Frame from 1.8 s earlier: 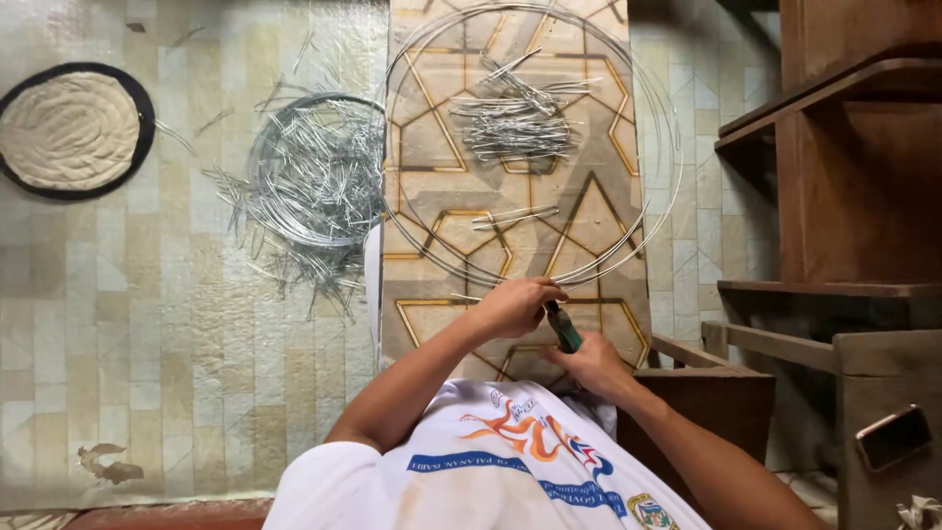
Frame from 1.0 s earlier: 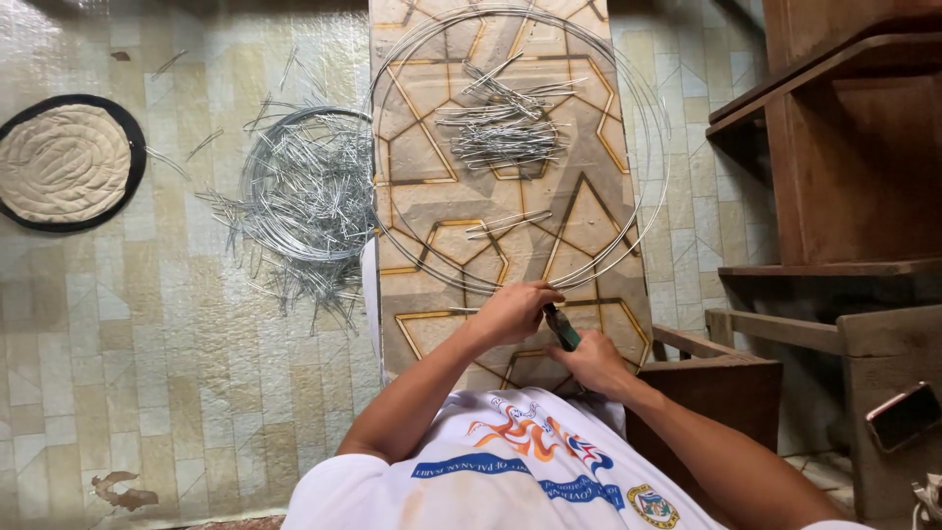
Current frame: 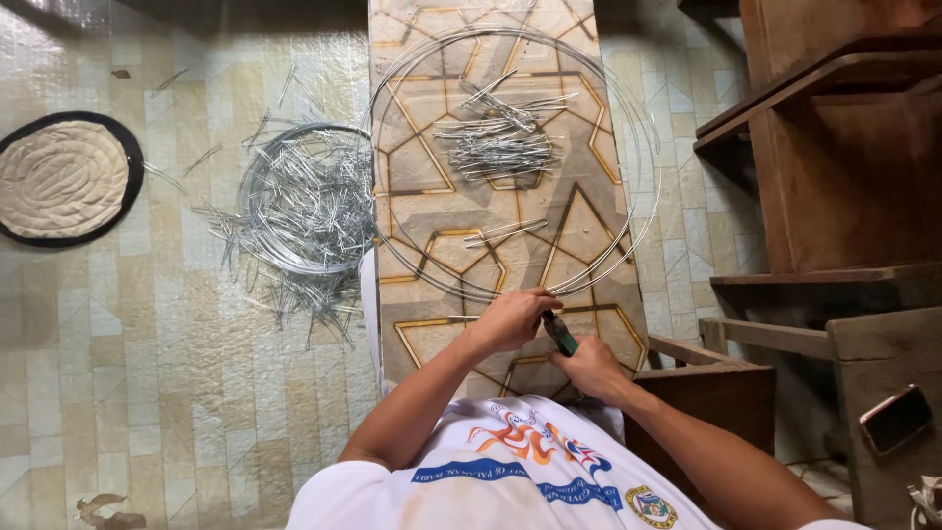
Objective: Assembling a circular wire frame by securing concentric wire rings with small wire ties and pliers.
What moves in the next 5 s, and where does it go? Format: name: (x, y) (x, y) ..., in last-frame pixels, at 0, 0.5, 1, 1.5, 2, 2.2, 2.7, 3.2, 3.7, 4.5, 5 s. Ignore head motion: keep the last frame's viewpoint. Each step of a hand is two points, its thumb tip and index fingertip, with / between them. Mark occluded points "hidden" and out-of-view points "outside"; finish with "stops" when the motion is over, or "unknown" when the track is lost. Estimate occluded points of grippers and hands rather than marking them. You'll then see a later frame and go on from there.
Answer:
green-handled pliers: (559, 334) (560, 334) (561, 333) (534, 360) stops
large loop of coiled silver wire: (514, 165) (512, 168) (509, 169) (513, 176) (521, 178) (516, 171) (514, 171) (510, 171) (517, 170) (518, 172) (535, 183)
left hand: (539, 315)/(560, 311) (539, 314)/(559, 311) (536, 315)/(553, 312) (503, 319)/(535, 315) (510, 322)/(534, 315) (495, 306)/(522, 285) (562, 189)/(588, 158) (494, 314)/(497, 294) (449, 288)/(445, 285) (422, 266)/(417, 267) (396, 234)/(401, 232)
right hand: (550, 353)/(567, 366) (552, 354)/(565, 363) (551, 357)/(566, 371) (554, 384)/(548, 348) (561, 301)/(561, 288) (555, 292)/(558, 286) (553, 293)/(557, 288) (551, 293)/(554, 283) (555, 295)/(561, 293) (556, 295)/(562, 293) (516, 310)/(520, 309)

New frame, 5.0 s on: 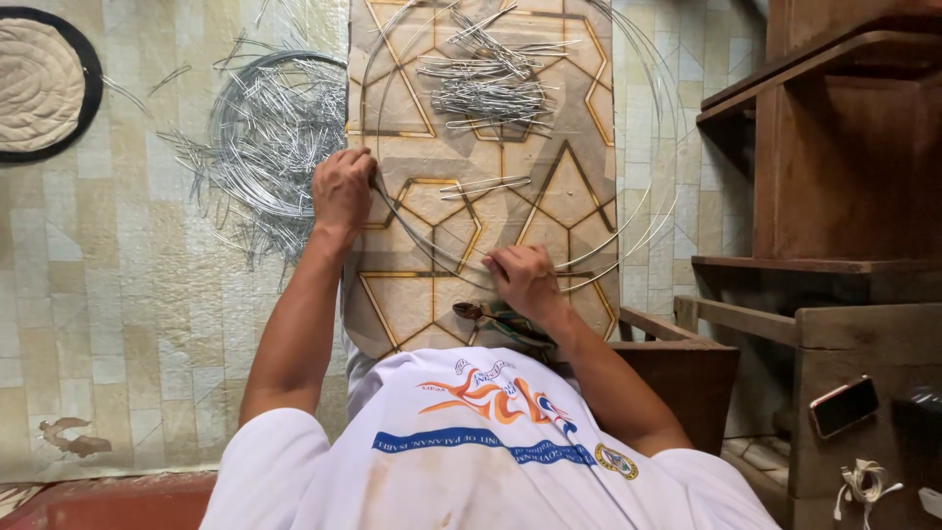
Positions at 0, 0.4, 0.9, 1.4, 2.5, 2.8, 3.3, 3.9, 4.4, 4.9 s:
small bunch of short wire ties: (484, 187) (484, 187) (488, 186) (432, 210) (417, 186) (440, 192) (453, 199) stops
left hand: (367, 172)/(372, 170) (429, 178)/(427, 169) (491, 190)/(483, 185) (436, 206)/(448, 211) (402, 178)/(412, 166) (430, 186)/(432, 175) (437, 192)/(443, 182) stops
right hand: (485, 262)/(489, 261) (471, 253)/(475, 255) (489, 255)/(477, 243) (469, 247)/(461, 235) (493, 238)/(488, 234) stops

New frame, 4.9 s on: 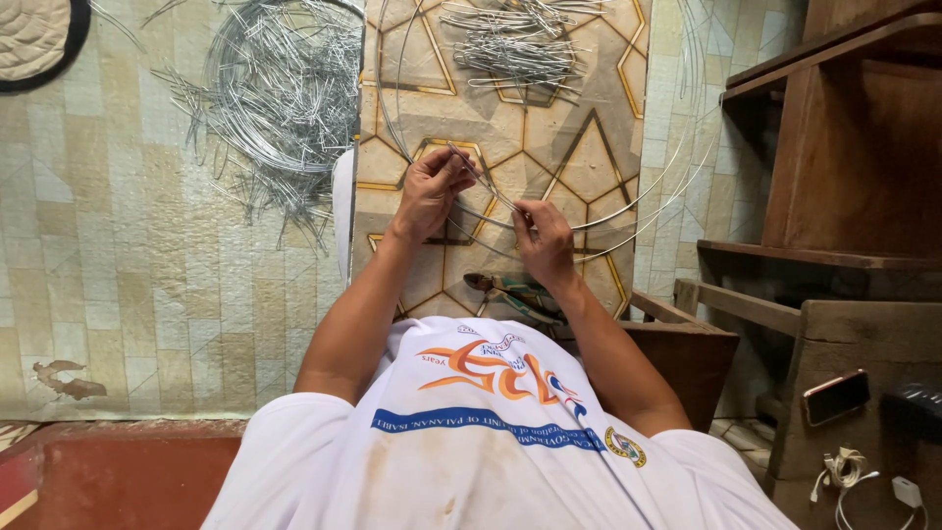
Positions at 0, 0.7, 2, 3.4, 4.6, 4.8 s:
small bunch of short wire ties: (477, 172) (482, 176) (483, 176) (480, 182) (497, 206) (498, 208)
left hand: (460, 157)/(466, 151) (453, 154)/(458, 148) (463, 167)/(465, 159) (457, 165)/(461, 159) (499, 225)/(501, 215) (499, 223)/(495, 227)
right hand: (514, 211)/(513, 204) (511, 212)/(532, 206) (517, 195)/(550, 204) (517, 216)/(518, 208) (521, 221)/(516, 223) (523, 226)/(516, 222)

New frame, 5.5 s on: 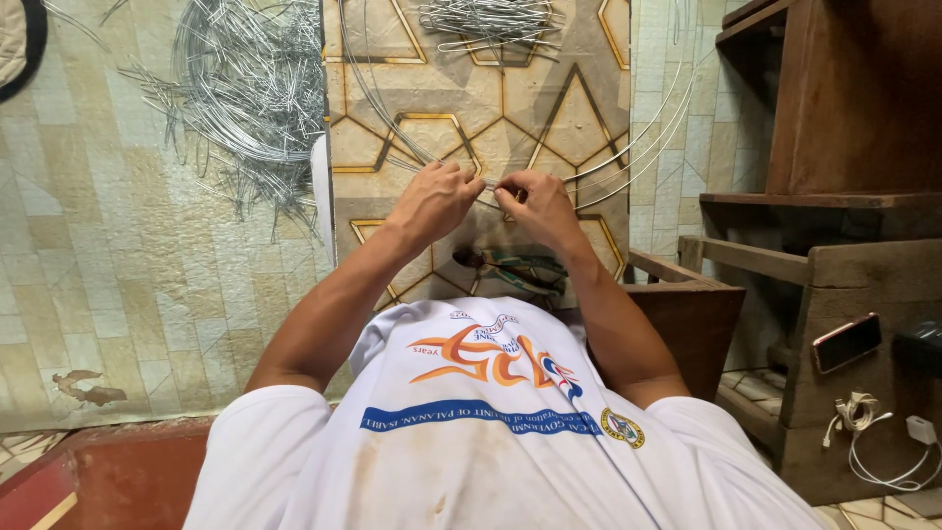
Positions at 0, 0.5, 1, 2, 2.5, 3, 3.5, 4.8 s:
large loop of coiled silver wire: (512, 57) (513, 54) (514, 55) (526, 46) (503, 44) (505, 32) (505, 35) (500, 69)
small bunch of short wire ties: (474, 184) (449, 179) (440, 195) (431, 146) (436, 177) (462, 137) (459, 146) (459, 180)
left hand: (476, 192)/(471, 195) (477, 197)/(476, 198) (486, 205)/(482, 204) (482, 161)/(479, 159) (478, 205)/(474, 188) (504, 164)/(499, 132) (491, 157)/(493, 145) (491, 184)/(492, 179)

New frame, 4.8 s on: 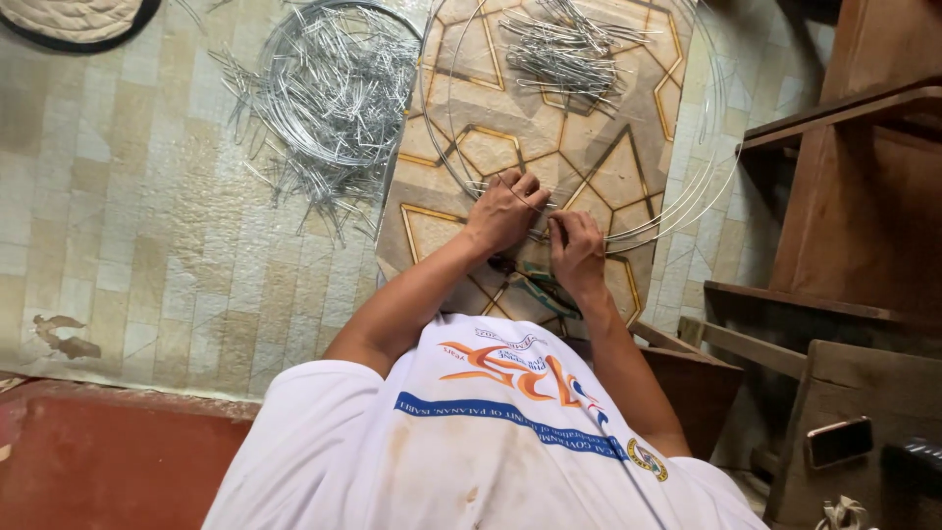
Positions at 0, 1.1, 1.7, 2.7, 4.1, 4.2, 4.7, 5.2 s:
large loop of coiled silver wire: (573, 107) (573, 91) (581, 89) (578, 81) (572, 82) (573, 80) (572, 87) (571, 95)
left hand: (540, 205)/(541, 200) (542, 204)/(545, 199) (555, 218)/(554, 213) (556, 215)/(553, 211) (555, 207)/(553, 205) (553, 197)/(549, 195) (567, 205)/(570, 204) (556, 224)/(552, 223)
right hand: (549, 220)/(550, 217) (553, 215)/(554, 213) (553, 215)/(552, 213) (558, 215)/(555, 212) (557, 204)/(560, 193) (560, 198)/(573, 191) (558, 198)/(582, 202) (557, 208)/(576, 217)

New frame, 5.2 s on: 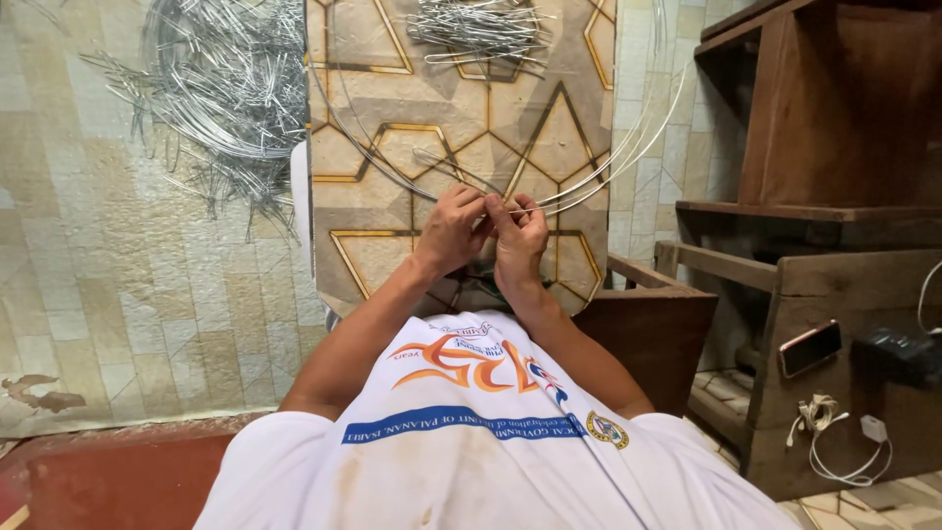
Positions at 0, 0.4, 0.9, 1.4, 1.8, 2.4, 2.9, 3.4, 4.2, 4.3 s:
left hand: (493, 218)/(488, 220) (495, 217)/(488, 220) (490, 219)/(484, 218) (492, 212)/(488, 209) (531, 210)/(519, 213) (530, 207)/(530, 204) (547, 217)/(547, 204) (544, 211)/(541, 205) stops
right hand: (493, 197)/(518, 197) (499, 195)/(514, 198) (492, 199)/(506, 203) (497, 198)/(506, 203) (525, 198)/(517, 203) (517, 203)/(512, 211) (517, 214)/(526, 203) (553, 222)/(531, 212) (535, 216)/(522, 209) (529, 217)/(521, 209)

